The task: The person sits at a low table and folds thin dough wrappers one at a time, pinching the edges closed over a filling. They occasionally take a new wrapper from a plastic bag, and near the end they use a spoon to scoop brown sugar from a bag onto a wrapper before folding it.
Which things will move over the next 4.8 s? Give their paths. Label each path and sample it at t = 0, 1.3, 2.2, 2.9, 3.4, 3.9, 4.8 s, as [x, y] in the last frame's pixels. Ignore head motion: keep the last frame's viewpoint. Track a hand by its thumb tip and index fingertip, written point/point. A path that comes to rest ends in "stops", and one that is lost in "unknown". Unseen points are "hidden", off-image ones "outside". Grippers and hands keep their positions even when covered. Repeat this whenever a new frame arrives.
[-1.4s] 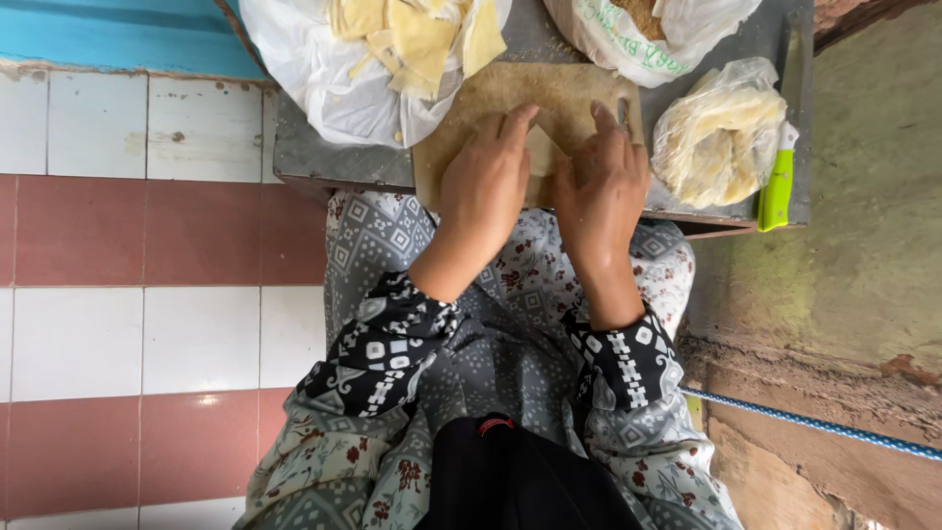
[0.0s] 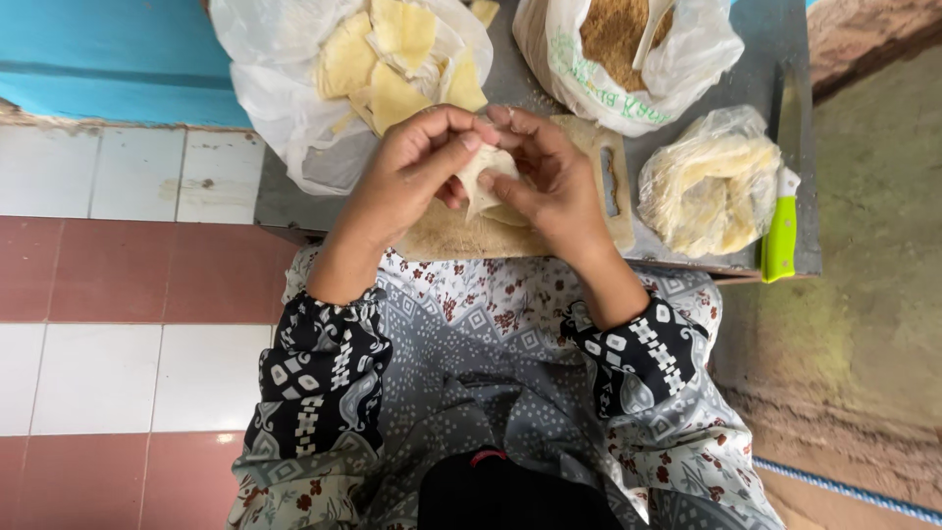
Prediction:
pale triangular dough wrapper: [484, 177] [510, 174] [519, 228] [512, 224] [533, 224] [529, 199] [516, 205]
white plastic spoon: [648, 37] [648, 37] [648, 37] [648, 37] [648, 37] [654, 5] [622, 49]
left hand: [474, 143]/[487, 143] [478, 214]/[497, 192] [490, 224]/[481, 213] [488, 227]/[472, 213] [525, 204]/[509, 196] [502, 191]/[491, 170] [494, 195]/[481, 194]
right hand: [492, 178]/[503, 115] [554, 214]/[535, 172] [717, 279]/[688, 243] [570, 233]/[529, 177] [647, 176]/[639, 128] [649, 20]/outside [658, 70]/[671, 26]

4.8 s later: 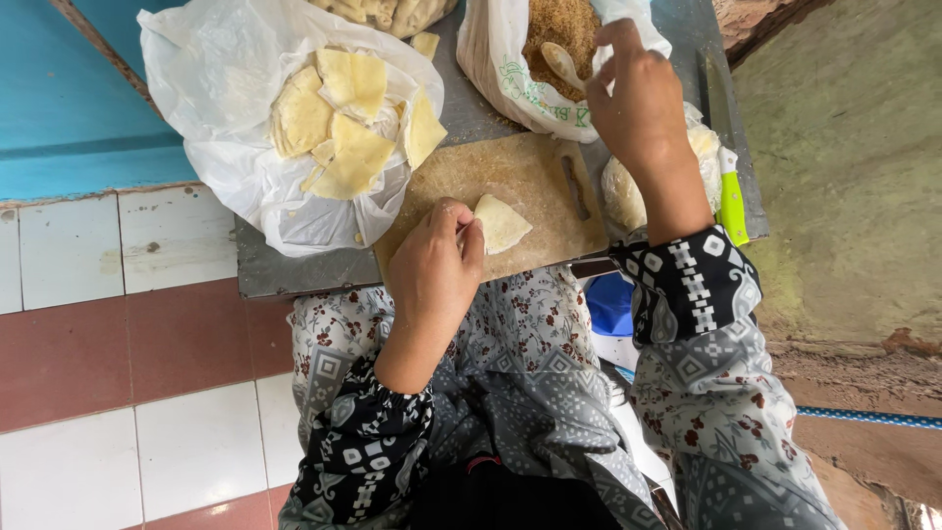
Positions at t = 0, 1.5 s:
white plastic spoon: [564, 65] [569, 136]
left hand: [476, 220]/[464, 221] [459, 234]/[449, 215]
right hand: [598, 79]/[603, 40] [648, 121]/[649, 112]

